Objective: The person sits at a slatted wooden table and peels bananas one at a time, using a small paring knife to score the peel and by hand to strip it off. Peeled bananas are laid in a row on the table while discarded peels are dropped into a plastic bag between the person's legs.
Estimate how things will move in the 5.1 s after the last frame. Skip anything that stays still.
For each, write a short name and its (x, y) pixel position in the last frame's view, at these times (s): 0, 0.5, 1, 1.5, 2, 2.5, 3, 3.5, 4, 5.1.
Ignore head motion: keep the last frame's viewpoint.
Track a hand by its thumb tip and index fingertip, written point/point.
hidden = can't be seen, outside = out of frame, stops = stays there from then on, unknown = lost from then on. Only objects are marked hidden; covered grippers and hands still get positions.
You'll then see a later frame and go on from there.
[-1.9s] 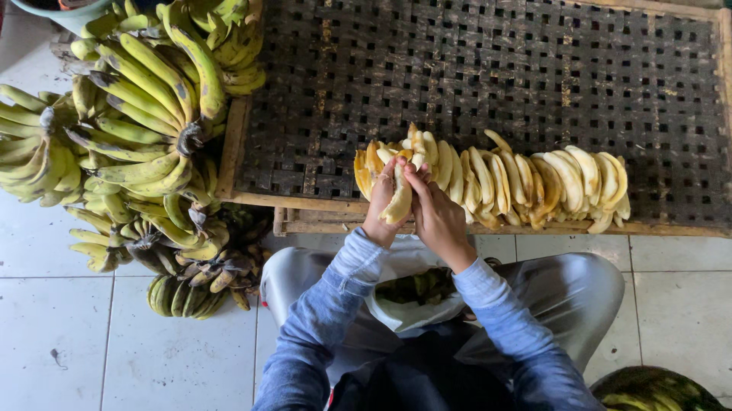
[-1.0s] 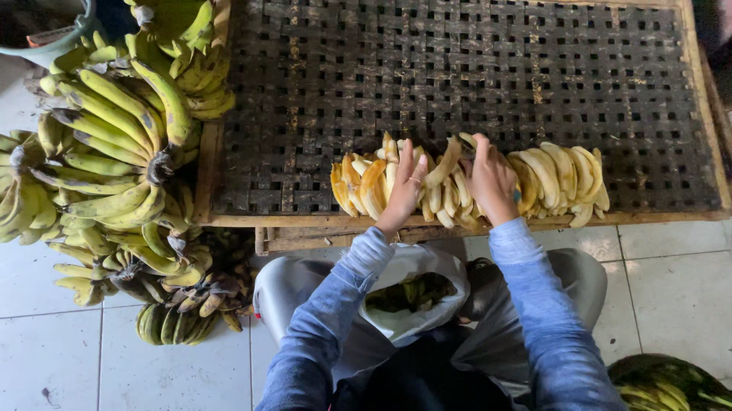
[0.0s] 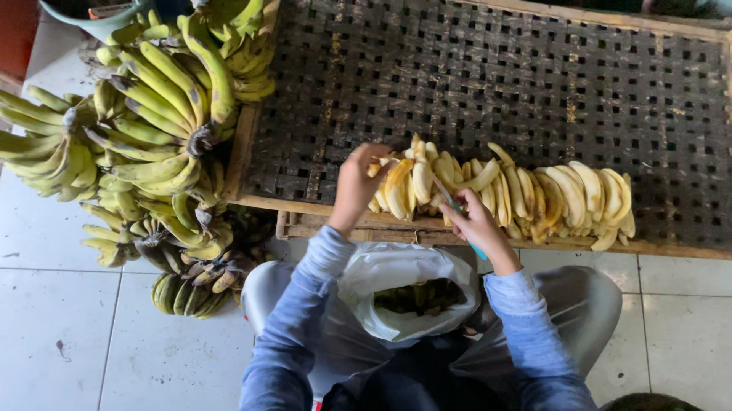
paring knife with teal handle: (456, 211) (428, 215) (441, 227) (459, 254) (459, 233) (454, 249) (444, 284) (459, 219) (447, 225) (446, 211)
yellow-green banana: (214, 69) (232, 75) (378, 204) (448, 244) (434, 232) (415, 199) (404, 185) (428, 206) (411, 194) (414, 186)
left hand: (393, 164)/(386, 150) (243, 103)/(227, 81) (355, 207)/(365, 193) (412, 232)/(431, 223) (417, 235)/(420, 210) (382, 203)/(417, 182) (389, 183)/(392, 157) (403, 194)/(422, 199) (394, 181)/(413, 174) (417, 188)/(422, 190)
right hand: (444, 207)/(451, 205) (418, 222)/(425, 215) (430, 224)/(434, 207) (457, 251)/(467, 227) (450, 235)/(460, 212) (439, 240)/(450, 251) (430, 283)/(438, 265) (439, 197)/(447, 190) (451, 198)/(445, 203) (423, 205)/(424, 206)

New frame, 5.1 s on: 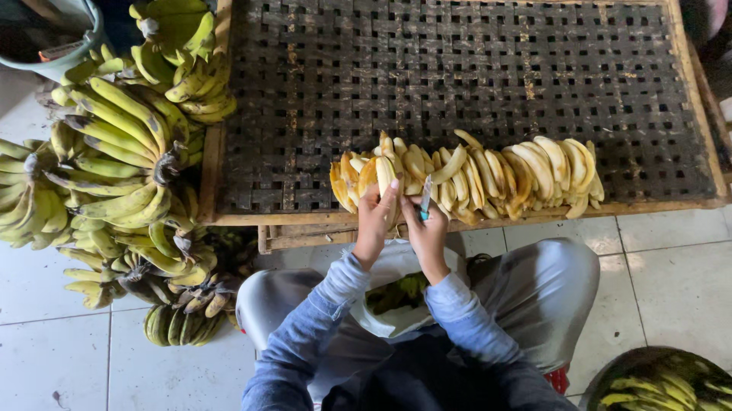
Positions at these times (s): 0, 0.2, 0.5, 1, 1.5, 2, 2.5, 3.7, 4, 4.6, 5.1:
paring knife with teal handle: (426, 202) (431, 199) (448, 250) (427, 222) (389, 233) (387, 224) hidden (420, 177) (444, 137) (442, 145) (411, 195)
yellow-green banana: (387, 183) (372, 185) (353, 169) (380, 191) (353, 190) (361, 191) (372, 197) (398, 165) (438, 137) (428, 144) (428, 144)
long yellow-green banana: (133, 108) (133, 108) (133, 108) (133, 108) (133, 108) (133, 108) (133, 108) (133, 108) (151, 119) (182, 137) (364, 173)
left hand: (394, 184)/(400, 185) (371, 173)/(382, 170) (364, 168)/(357, 154) (357, 170)/(367, 153) (322, 167)/(334, 156) (338, 166)/(350, 156) (356, 166)/(369, 160) (320, 136)/(306, 116) (136, 66)/(41, 58) (219, 160)/(225, 136) (382, 176)/(363, 162)
right hand: (403, 200)/(404, 201) (414, 190)/(414, 193) (432, 249)/(431, 247) (405, 213)/(403, 205) (396, 242)/(394, 214) (391, 233)/(385, 207) (391, 214)/(387, 186) (394, 175)/(396, 169) (439, 153)/(453, 130) (434, 149)/(449, 128) (412, 201)/(417, 165)

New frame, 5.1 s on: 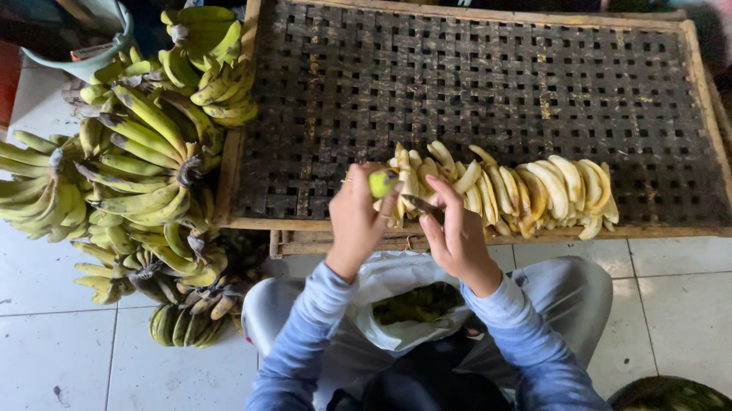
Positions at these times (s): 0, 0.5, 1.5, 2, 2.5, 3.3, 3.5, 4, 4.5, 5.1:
paring knife with teal handle: (426, 207) (421, 215) (466, 226) (468, 273) (456, 251) (456, 212) (457, 214) (463, 210) (434, 220) (393, 235)
long yellow-green banana: (382, 183) (411, 218) (410, 239) (357, 191) (390, 203) (417, 203) (410, 202) (398, 211) (364, 190) (363, 192)
left hand: (397, 187)/(379, 172) (422, 223)/(411, 199) (418, 234)/(414, 218) (334, 180)/(341, 168) (370, 184)/(385, 176) (428, 204)/(421, 180) (419, 200)/(406, 168) (402, 194)/(413, 174) (351, 166)/(345, 144) (333, 169)/(340, 156)
right hand: (425, 214)/(432, 178) (425, 226)/(431, 203) (442, 222)/(439, 218) (458, 246)/(455, 253) (438, 245)/(443, 238) (446, 196)/(439, 196) (459, 186)/(440, 185) (467, 188)/(447, 183) (415, 293)/(419, 275) (400, 243)/(396, 214)

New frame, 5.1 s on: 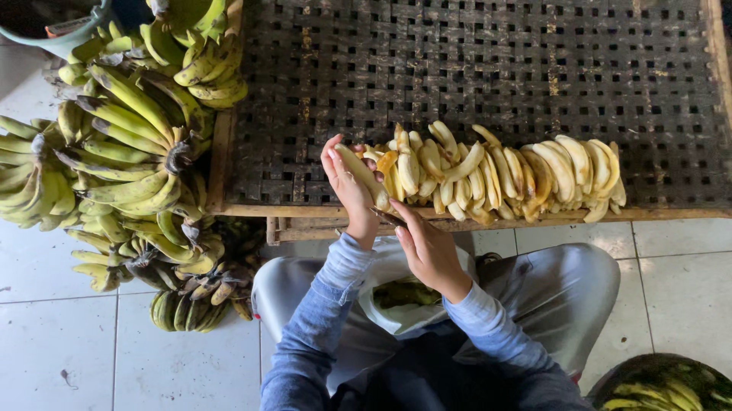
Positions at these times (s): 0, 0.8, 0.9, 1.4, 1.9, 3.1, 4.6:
paring knife with teal handle: (392, 220) (410, 198) (412, 195) (420, 185) (484, 149) (456, 189) (467, 279)
long yellow-green banana: (361, 176) (390, 195) (393, 198) (404, 178) (475, 137) (445, 139) (445, 139)
green banana with dark patches: (105, 167) (105, 167) (105, 167) (105, 167) hidden (257, 165) (391, 189)
left hand: (329, 151)/(337, 138) (377, 158)/(391, 154) (383, 164)/(399, 158) (381, 148)/(382, 127) (106, 138)/(38, 174) (247, 154)/(251, 141) (394, 187)/(392, 163)
right hand: (399, 229)/(396, 199) (406, 199)/(400, 168) (410, 192)/(402, 163) (407, 166)/(398, 160) (466, 150)/(485, 131) (440, 180)/(455, 153) (443, 250)/(442, 263)

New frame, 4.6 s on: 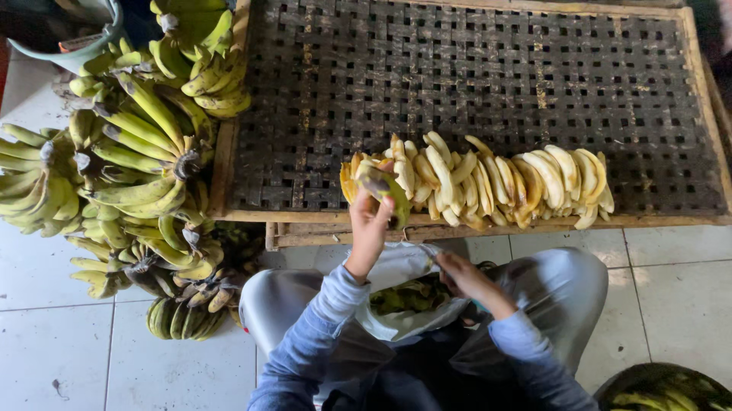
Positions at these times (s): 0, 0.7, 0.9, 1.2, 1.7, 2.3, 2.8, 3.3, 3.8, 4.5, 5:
paring knife with teal handle: (463, 288) (405, 229) (405, 228) (426, 201) (456, 256) (446, 207) (441, 201) (480, 202) (478, 219) (472, 212) (455, 216)
green banana with dark patches: (387, 194) (388, 188) (388, 187) (399, 189) (398, 190) (413, 204) (409, 198) (405, 186) (411, 208) (407, 233) (397, 238)
left hand: (391, 194)/(388, 172) (373, 178)/(388, 170) (376, 177)/(391, 169) (392, 177)/(407, 170) (394, 174)/(404, 170) (408, 189)/(419, 196) (391, 178)/(405, 176) (406, 177)/(409, 158) (421, 198)/(431, 201) (421, 221)/(440, 228) (413, 227)/(430, 239)
right hand: (440, 259)/(439, 272) (412, 237)/(408, 211) (412, 235)/(407, 215) (435, 207)/(427, 190) (470, 267)/(457, 249) (427, 200)/(432, 194) (427, 189)/(423, 192) (466, 190)/(460, 195) (446, 227)/(449, 213) (444, 224)/(437, 207) (431, 238)/(427, 223)

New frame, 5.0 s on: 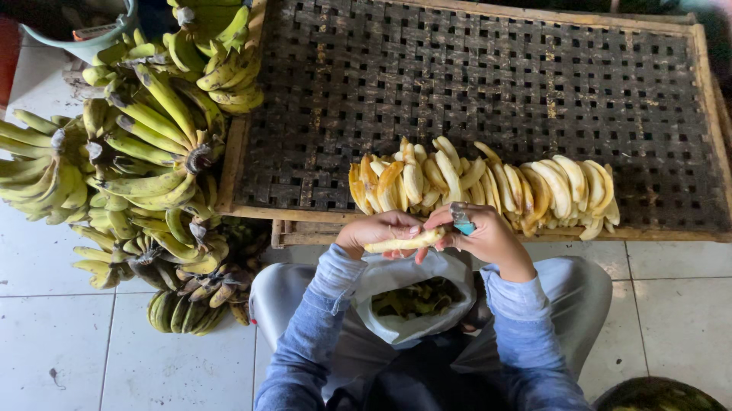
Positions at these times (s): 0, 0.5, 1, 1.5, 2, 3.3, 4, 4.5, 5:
paring knife with teal handle: (462, 221) (455, 253) (449, 244) (441, 233) (430, 217) (473, 236) (424, 212) (414, 210) (427, 201)
green banana with dark patches: (404, 241) (394, 184) (401, 161) stops
speckled yellow-green banana: (146, 185) (146, 185) (146, 185) (121, 185) (386, 195) (375, 186) (391, 186) (386, 187) (391, 182)
left hand: (419, 231)/(435, 243) (401, 177)/(396, 164) (213, 110)/(189, 102) (120, 175)/(61, 173) (393, 199)/(385, 180) (376, 194)/(357, 166) (390, 184)/(392, 169) (383, 184)/(387, 171) (392, 178)/(394, 162)
right hand: (436, 243)/(434, 227) (439, 267)/(441, 261) (428, 298)/(424, 287) (424, 290)/(419, 278) (436, 226)/(441, 201) (474, 213)/(464, 234) (407, 202)/(414, 194) (404, 199)/(407, 193) (416, 188)/(411, 192)

